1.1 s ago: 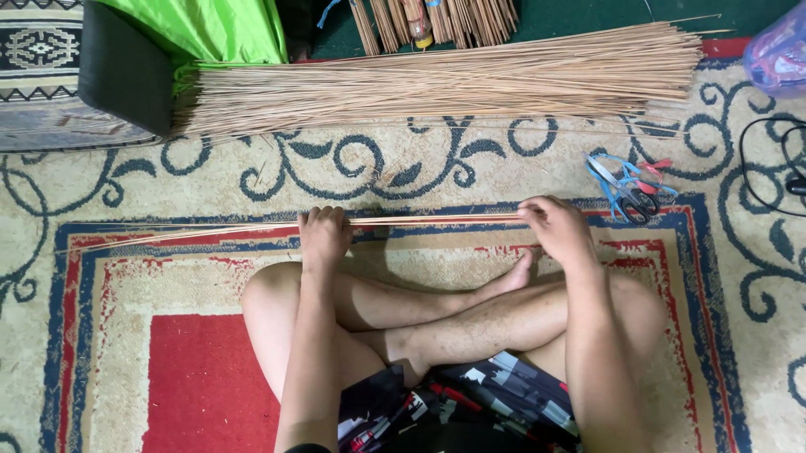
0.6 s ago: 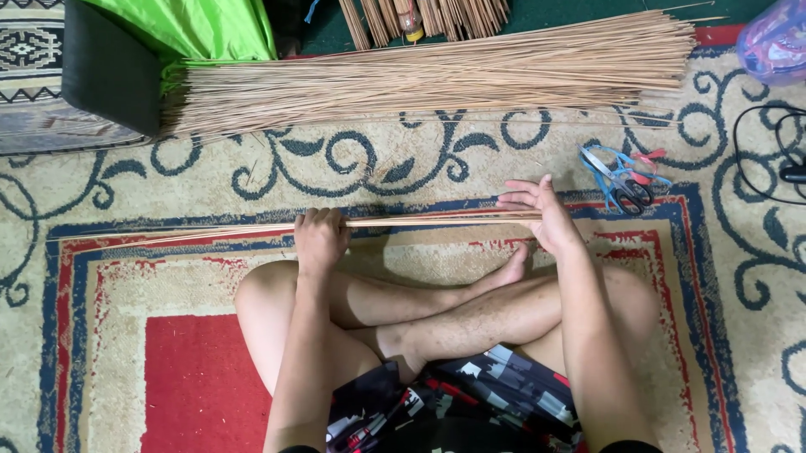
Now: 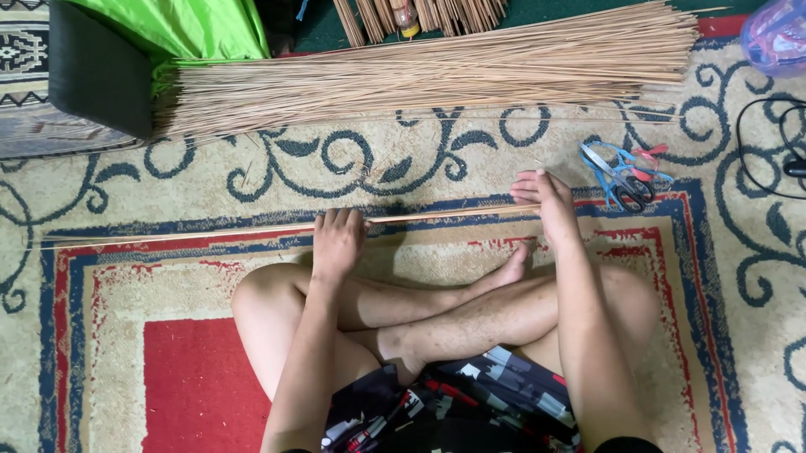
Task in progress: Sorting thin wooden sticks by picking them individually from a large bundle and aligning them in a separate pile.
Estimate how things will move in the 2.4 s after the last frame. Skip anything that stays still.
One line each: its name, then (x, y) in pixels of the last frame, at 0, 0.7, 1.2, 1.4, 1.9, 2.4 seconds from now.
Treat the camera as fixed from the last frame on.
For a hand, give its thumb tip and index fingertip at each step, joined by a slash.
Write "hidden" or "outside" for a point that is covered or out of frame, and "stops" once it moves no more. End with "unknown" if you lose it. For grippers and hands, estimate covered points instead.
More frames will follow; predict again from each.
left hand: (370, 224)/(355, 226) (368, 223)/(355, 226) (370, 223)/(358, 225) (374, 223)/(362, 225) (379, 227)/(370, 219) (378, 231)/(370, 223)
right hand: (542, 168)/(521, 175) (514, 174)/(500, 179) (485, 206)/(498, 217) (475, 209)/(488, 211) (476, 217)/(485, 215) (480, 218)/(487, 213)

